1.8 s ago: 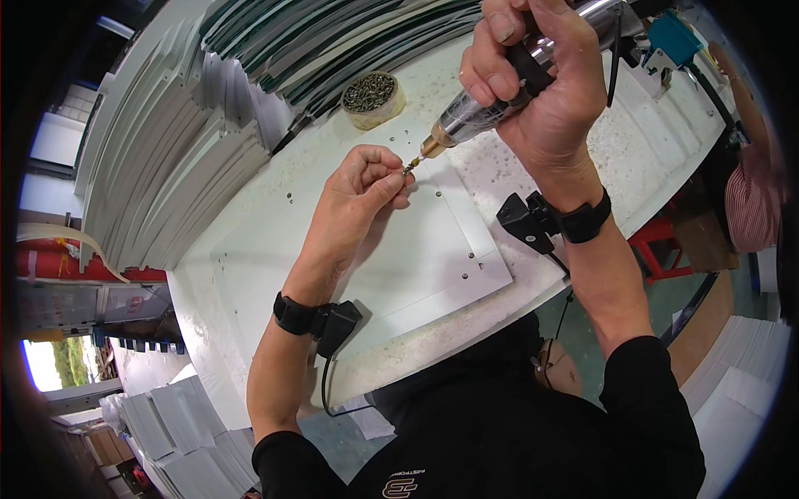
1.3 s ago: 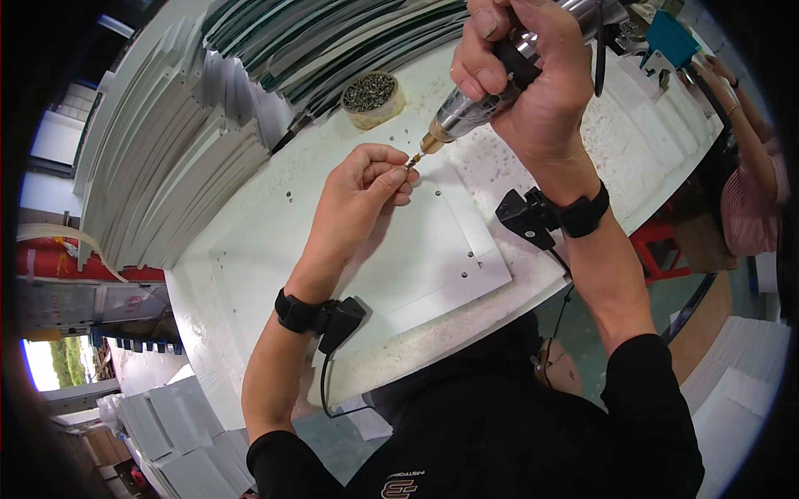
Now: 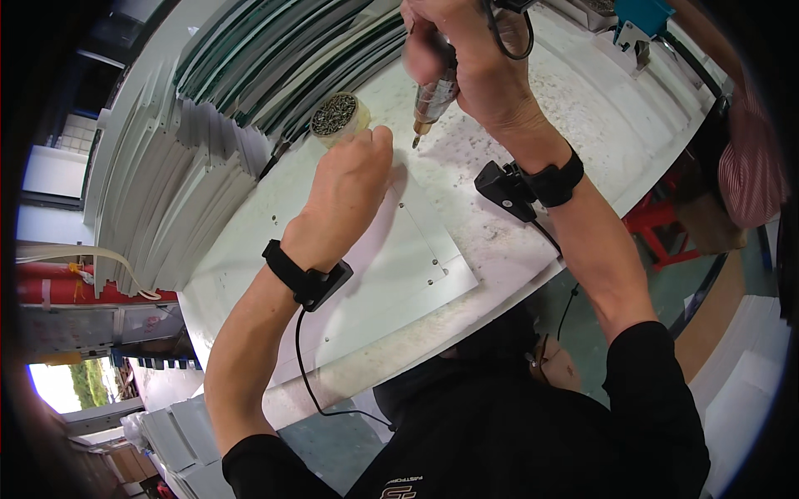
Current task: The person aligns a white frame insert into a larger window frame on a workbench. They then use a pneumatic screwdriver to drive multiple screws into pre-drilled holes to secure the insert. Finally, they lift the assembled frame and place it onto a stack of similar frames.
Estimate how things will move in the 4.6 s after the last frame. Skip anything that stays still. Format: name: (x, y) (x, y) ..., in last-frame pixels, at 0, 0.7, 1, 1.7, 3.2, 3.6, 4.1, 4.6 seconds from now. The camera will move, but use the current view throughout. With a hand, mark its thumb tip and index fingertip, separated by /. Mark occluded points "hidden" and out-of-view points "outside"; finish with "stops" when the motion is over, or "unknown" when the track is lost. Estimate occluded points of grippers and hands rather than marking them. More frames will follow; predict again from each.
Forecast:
pneumatic screwdriver: (439, 72) (449, 67) (449, 68) (446, 76) (448, 91) (429, 86) (335, 98) (335, 102)
small screw: hidden hidden hidden hidden (375, 193) (357, 186) hidden hidden
left hand: (381, 163)/(375, 158) (361, 139)/(360, 130) (364, 141)/(361, 139) (361, 172)/(358, 177) (368, 196)/(366, 186) (370, 188)/(366, 171) (362, 164)/(365, 144) (361, 162)/(365, 141)
right hand: outside/(428, 17) outside/(433, 14) outside/(432, 18) outside/(434, 14) outside/(436, 15) outside/(410, 21) (239, 72)/(266, 73) (238, 66)/(269, 74)

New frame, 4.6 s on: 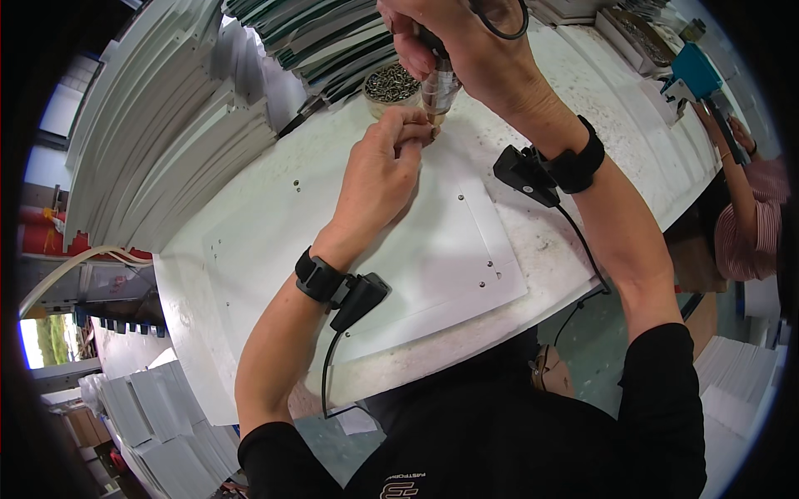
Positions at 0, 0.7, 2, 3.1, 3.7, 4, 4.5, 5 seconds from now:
pneumatic screwdriver: (442, 65) (418, 73) (201, 290) (200, 260) (200, 260) hidden hidden hidden
white framed mirror panel: (365, 256) (365, 256) (365, 256) (369, 207) (502, 222) (524, 234) (622, 307) (571, 315)
left hand: (414, 140)/(421, 119) (404, 135)/(412, 112) (273, 368)/(264, 361) (282, 344)/(271, 316) (383, 323)/(377, 292) (436, 293)/(414, 246) (585, 246)/(576, 230) (606, 290)/(596, 293)
right hand: outside/(399, 2) (349, 45)/(372, 56) (210, 292)/(193, 305) (504, 233)/(514, 195) (606, 284)/(600, 274) (604, 312)/(595, 298) (625, 397)/(623, 394) (602, 377)/(606, 379)

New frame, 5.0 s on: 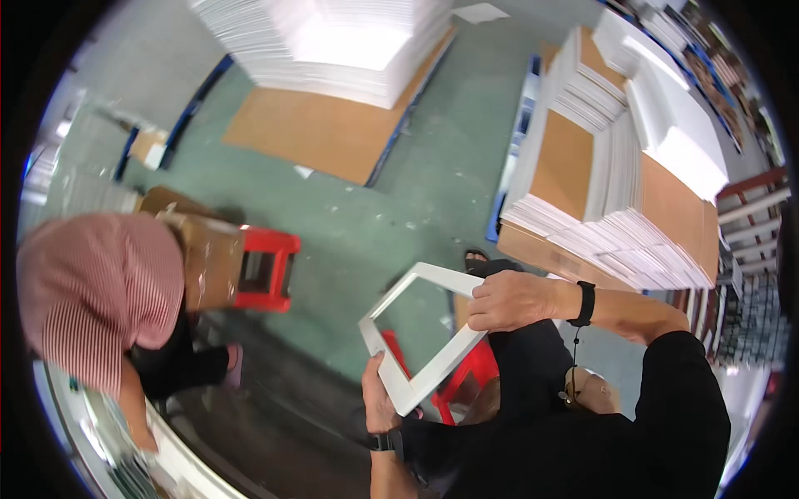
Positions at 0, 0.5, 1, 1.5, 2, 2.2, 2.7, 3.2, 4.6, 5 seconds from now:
white framed mirror panel: (422, 334) (435, 194) (647, 84) (705, 330) (677, 345) (683, 336) (718, 274) (656, 122) (475, 82) (477, 86)
large white sheet: (680, 125) (680, 125) (680, 125) (690, 115) (679, 120) (688, 117) (697, 43) (437, 50) (348, 69) (347, 68)
left hand: (375, 355)/(386, 357) (393, 249)/(383, 234) (620, 68)/(610, 75) (667, 132)/(673, 105) (661, 132)/(661, 119) (673, 121)/(667, 116) outside (385, 107)/(393, 114) (362, 100)/(363, 105) (364, 94)/(363, 100)
right hand: (482, 326)/(482, 321) (563, 221)/(550, 210) (705, 211)/(696, 204) (684, 426)/(679, 417) (657, 432)/(652, 424) (665, 426)/(660, 417) (712, 380)/(709, 367) (723, 217)/(703, 213) (560, 71)/(570, 94) (562, 77)/(571, 103)

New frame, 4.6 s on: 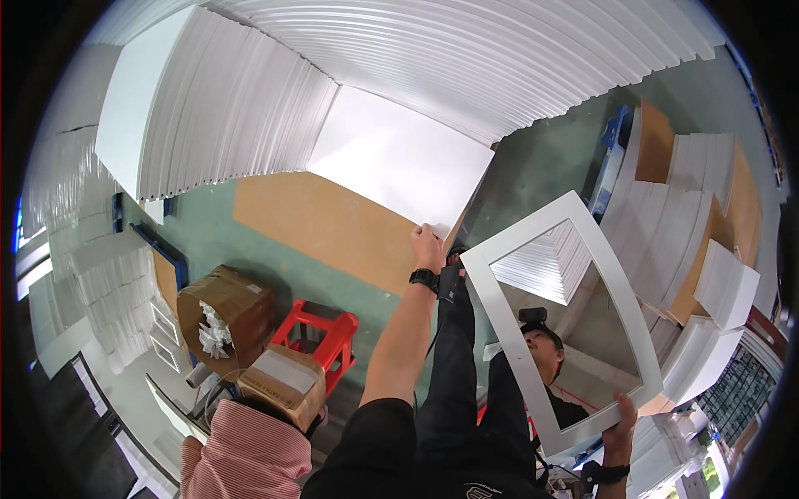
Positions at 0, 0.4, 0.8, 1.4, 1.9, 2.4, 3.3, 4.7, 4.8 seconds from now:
white framed mirror panel: (564, 322) (565, 323) (555, 313) (460, 225) (401, 168) (394, 157) (404, 154) stops
large white sheet: (399, 156) (398, 156) (399, 151) (358, 134) hidden hidden hidden hidden hidden
small white sheet: (728, 284) (728, 284) (728, 284) (728, 284) (728, 284) (728, 284) (728, 284) (736, 298) (738, 300)
left hand: (425, 223)/(426, 223) (428, 216)/(426, 219) (421, 210)/(415, 215) (407, 228)/(413, 230) (401, 220)/(404, 218) (414, 215)/(409, 215) (410, 212)/(410, 208) (736, 284)/(742, 269) (740, 288)/(747, 276)
right hand: (616, 403)/(619, 389) (616, 402)/(615, 390) (596, 400)/(608, 386) (555, 279)/(553, 272) (473, 177)/(473, 176) (471, 165)/(472, 167) (465, 183)/(474, 192) (716, 330)/(708, 330) (716, 333)/(710, 333)

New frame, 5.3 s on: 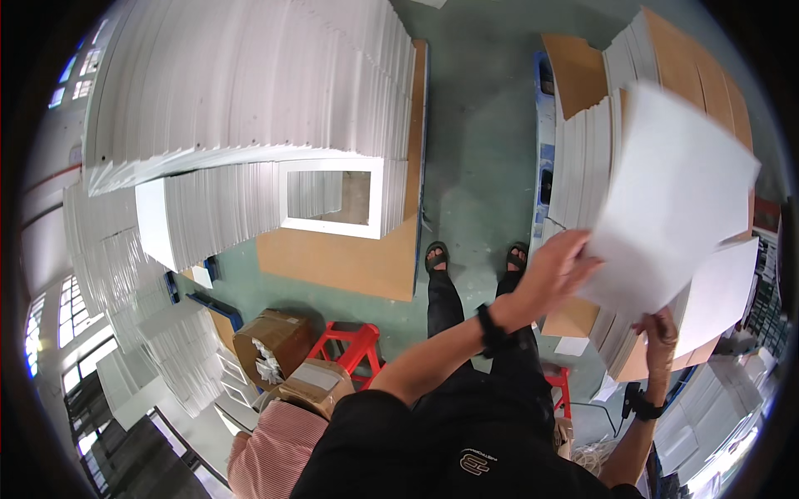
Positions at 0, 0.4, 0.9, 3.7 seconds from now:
small white sheet: (668, 200) (377, 232) (333, 200) hidden
left hand: (593, 266)/(589, 238) (391, 262)/(397, 266) (347, 218)/(347, 225) (565, 410)/(565, 402)
right hand: (646, 316)/(646, 309) (550, 319)/(551, 304) (509, 338)/(512, 325) (431, 429)/(432, 421)

